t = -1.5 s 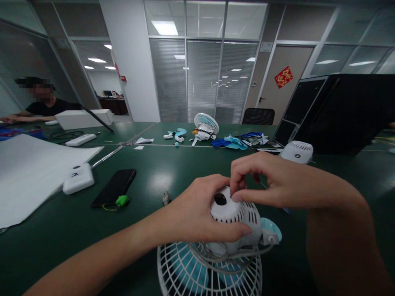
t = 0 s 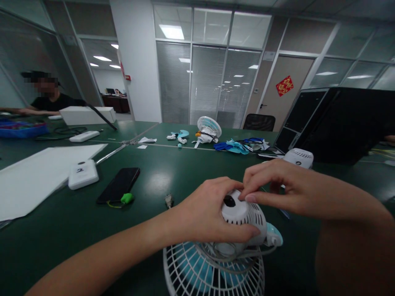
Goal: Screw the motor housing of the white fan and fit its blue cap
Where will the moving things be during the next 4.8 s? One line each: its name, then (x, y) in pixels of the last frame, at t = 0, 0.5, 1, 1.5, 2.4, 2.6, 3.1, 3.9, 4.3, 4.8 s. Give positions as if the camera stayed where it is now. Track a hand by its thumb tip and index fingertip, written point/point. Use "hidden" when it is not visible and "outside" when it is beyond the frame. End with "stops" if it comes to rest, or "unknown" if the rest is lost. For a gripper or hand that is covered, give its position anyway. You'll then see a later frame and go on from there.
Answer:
screwdriver with translucent purple handle: (284, 213) (284, 213) (284, 213) (282, 209) hidden hidden hidden hidden (245, 178) (253, 162)
left hand: (261, 234)/(251, 200) (259, 235)/(250, 194) (238, 195)/(253, 203) (236, 200)/(250, 208) (233, 201)/(251, 208) (233, 200)/(251, 208) (238, 199)/(253, 210) (237, 197)/(252, 212) (235, 198)/(235, 210) (238, 196)/(248, 211)
right hand: (241, 198)/(243, 205) (246, 197)/(258, 213) (278, 181)/(273, 178) (288, 218)/(289, 219) (309, 106)/(302, 109) (276, 119)/(268, 121) (258, 130)/(247, 131) (260, 131)/(249, 131) (250, 164)/(235, 146) (234, 152)/(236, 136)

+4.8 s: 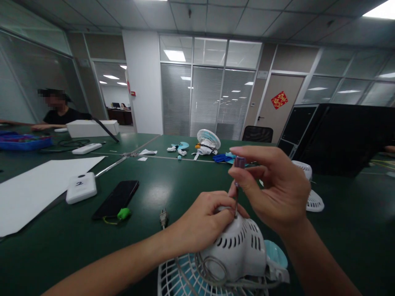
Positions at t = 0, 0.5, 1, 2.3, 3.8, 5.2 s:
screwdriver with translucent purple handle: hidden hidden hidden (264, 182) (256, 184) (292, 170)
left hand: (235, 212)/(246, 228) (245, 219)/(259, 230) (245, 216)/(262, 223) (241, 217)/(256, 226) (243, 217)/(257, 226) (240, 216)/(254, 224)
right hand: (228, 169)/(228, 155) (233, 169)/(224, 150) (251, 170)/(249, 156) (241, 166)/(243, 151) (247, 166)/(236, 148) (309, 127)/(319, 127)

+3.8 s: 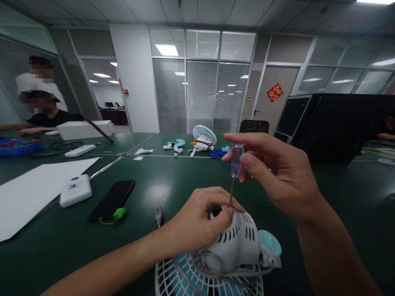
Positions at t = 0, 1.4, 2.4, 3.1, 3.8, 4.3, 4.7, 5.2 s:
white fan with blue blades: (219, 255) (219, 256) (215, 257) (215, 255) (210, 255) (211, 254) (213, 254) (215, 252)
screwdriver with translucent purple handle: (234, 176) (277, 160) (289, 218) hidden hidden hidden (288, 239) hidden
round light blue cap: (269, 243) (269, 243) (269, 243) (274, 218) (205, 206) (208, 216) (211, 217) (212, 213)
left hand: (235, 210)/(249, 217) (232, 209)/(246, 216) (222, 209)/(242, 217) (224, 192)/(239, 195) (204, 165)/(230, 189) (202, 165)/(224, 182) (207, 169)/(230, 189) (208, 171)/(229, 201)
right hand: (234, 159)/(223, 141) (294, 115)/(304, 116) (277, 212)/(272, 203) (266, 212)/(267, 204) (204, 192)/(196, 192) (208, 200)/(203, 203) (212, 212)/(207, 211) (211, 213)/(211, 210)

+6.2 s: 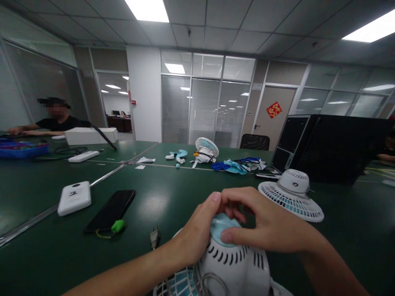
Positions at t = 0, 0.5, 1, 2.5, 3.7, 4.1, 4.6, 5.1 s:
white fan with blue blades: (222, 275) (226, 266) (228, 260) (256, 268) (342, 264) (346, 266) stops
round light blue cap: (225, 230) (226, 230) (227, 229) (277, 245) (361, 222) (374, 216) hidden hidden
left hand: (216, 191)/(233, 218) (214, 189)/(231, 219) (215, 192)/(233, 214) (225, 210)/(234, 222) (227, 254)/(228, 234) stops
right hand: (218, 236)/(221, 223) (221, 251)/(218, 227) (217, 233)/(236, 222) (278, 286)/(257, 224) (356, 218)/(337, 208) (352, 216)/(362, 215) unknown

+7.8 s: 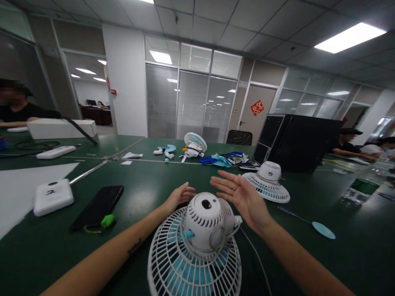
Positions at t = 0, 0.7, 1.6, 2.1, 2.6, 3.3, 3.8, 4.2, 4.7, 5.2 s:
screwdriver with translucent purple handle: (290, 213) (290, 213) (290, 213) (289, 217) (278, 223) (274, 185) (264, 200) (256, 216) (257, 207) (223, 192)
left hand: (192, 185)/(194, 187) (193, 188)/(196, 191) (194, 190)/(197, 191) (195, 190)/(198, 191) (195, 190)/(198, 190) (195, 190)/(199, 193) (194, 189)/(198, 193) (194, 190)/(198, 193) (194, 180)/(204, 186) (214, 206)/(212, 187)
right hand: (233, 184)/(218, 174) (254, 211)/(244, 194) (288, 208)/(291, 204) (295, 223)/(295, 224) (283, 226)/(282, 226) (273, 189)/(275, 190) (262, 206)/(260, 208) (253, 219)/(256, 222) (249, 205)/(249, 207) (216, 191)/(215, 191)

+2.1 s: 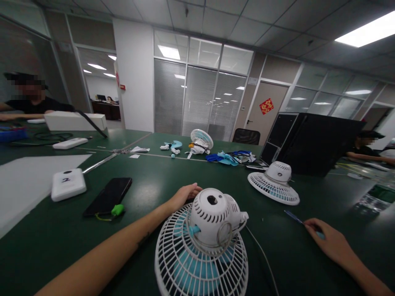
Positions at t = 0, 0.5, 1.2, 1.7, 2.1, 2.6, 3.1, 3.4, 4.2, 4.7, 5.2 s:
white fan with blue blades: (206, 237) (206, 237) (206, 237) (206, 237) (206, 237) (206, 237) (209, 239) (210, 240) (213, 245) stops
screwdriver with translucent purple handle: (299, 220) (287, 225) (286, 185) (273, 201) (265, 216) (267, 206) (236, 188) (227, 189) (224, 193) (222, 196) (226, 198)
small metal screw: (263, 220) (263, 220) (263, 220) (263, 220) hidden hidden hidden hidden hidden hidden (225, 201)
left hand: (201, 186)/(204, 187) (201, 187)/(203, 187) (201, 186)/(204, 189) (200, 186)/(204, 189) (200, 186)/(204, 189) (202, 176)/(211, 183) (223, 202)/(220, 183) (224, 205)/(218, 183) (225, 211)/(221, 190) (228, 214)/(223, 191) (227, 211)/(222, 189)
right hand: (304, 226)/(303, 227) (291, 228)/(289, 229) (283, 190)/(285, 191) (270, 206)/(267, 208) (260, 219)/(263, 223) (257, 205)/(256, 207) (226, 187)/(225, 188) (221, 195)/(217, 198) (228, 198)/(223, 201) (228, 200)/(222, 205) (230, 198)/(222, 201)

